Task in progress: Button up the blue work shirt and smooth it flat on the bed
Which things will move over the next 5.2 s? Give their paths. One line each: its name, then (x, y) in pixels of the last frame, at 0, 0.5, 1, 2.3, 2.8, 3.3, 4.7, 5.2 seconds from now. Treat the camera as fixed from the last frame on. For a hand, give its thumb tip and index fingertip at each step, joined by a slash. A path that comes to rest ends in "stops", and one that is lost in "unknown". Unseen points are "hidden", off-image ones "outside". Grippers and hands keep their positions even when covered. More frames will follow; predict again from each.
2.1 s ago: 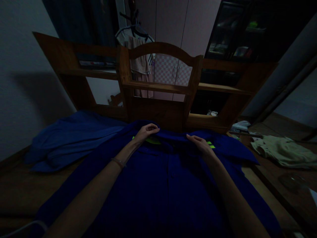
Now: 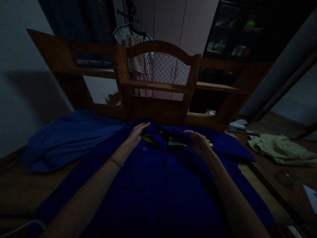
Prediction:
dark blue work shirt with reflective stripes: (166, 182) (166, 183) (166, 183) (166, 183) (166, 184) (166, 184) (167, 172) (166, 172)
left hand: (150, 124)/(149, 125) (150, 124)/(150, 125) (150, 125)/(150, 126) (150, 126)/(150, 127) (153, 128)/(153, 131) (153, 124)/(154, 126) (168, 118)/(168, 121) (166, 113)/(164, 116)
right hand: (190, 136)/(186, 132) (187, 136)/(188, 140) (190, 134)/(188, 135) (189, 139)/(190, 141) (188, 137)/(187, 142) (190, 140)/(189, 135) (185, 121)/(185, 122) (183, 126)/(180, 127)

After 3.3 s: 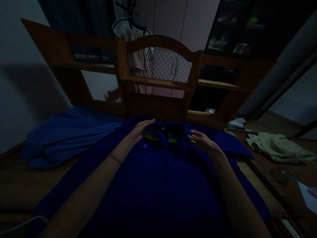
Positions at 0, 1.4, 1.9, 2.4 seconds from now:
dark blue work shirt with reflective stripes: (167, 180) (167, 169) stops
left hand: (154, 121)/(154, 123) (169, 115)/(168, 118) (167, 110)/(165, 113) (170, 122)/(167, 119)
right hand: (190, 137)/(190, 133) (186, 118)/(186, 119) (183, 124)/(181, 125) (182, 124)/(180, 125)

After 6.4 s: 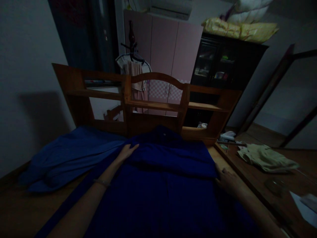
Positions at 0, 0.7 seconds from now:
right hand: (220, 181)/(216, 165) (195, 152)/(194, 145)

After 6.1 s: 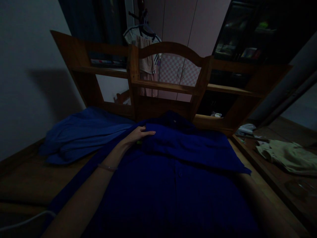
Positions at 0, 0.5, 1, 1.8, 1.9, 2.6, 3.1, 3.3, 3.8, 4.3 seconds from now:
dark blue work shirt with reflective stripes: (173, 178) (174, 179) (173, 179) (174, 180) (174, 180) (175, 172) (175, 173) stops
left hand: (155, 133)/(154, 133) (152, 142)/(151, 141) (154, 134)/(156, 135) (152, 143)/(156, 135) (151, 146)/(156, 136) (151, 144)/(155, 133) (153, 141)/(156, 133) (150, 130)/(148, 132) (152, 131)/(152, 130) (152, 144)/(155, 139)

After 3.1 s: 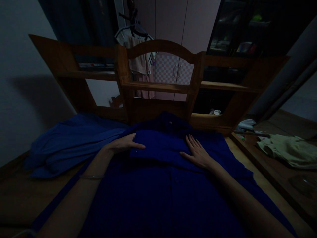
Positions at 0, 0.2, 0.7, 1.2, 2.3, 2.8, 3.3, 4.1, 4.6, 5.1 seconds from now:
left hand: (145, 146)/(149, 137) (142, 135)/(141, 136) (145, 135)/(146, 134) (145, 149)/(149, 144) (145, 150)/(149, 144) (146, 142)/(148, 140) (146, 138)/(147, 136) (146, 146)/(149, 137) (145, 148)/(149, 141) (145, 142)/(146, 140)

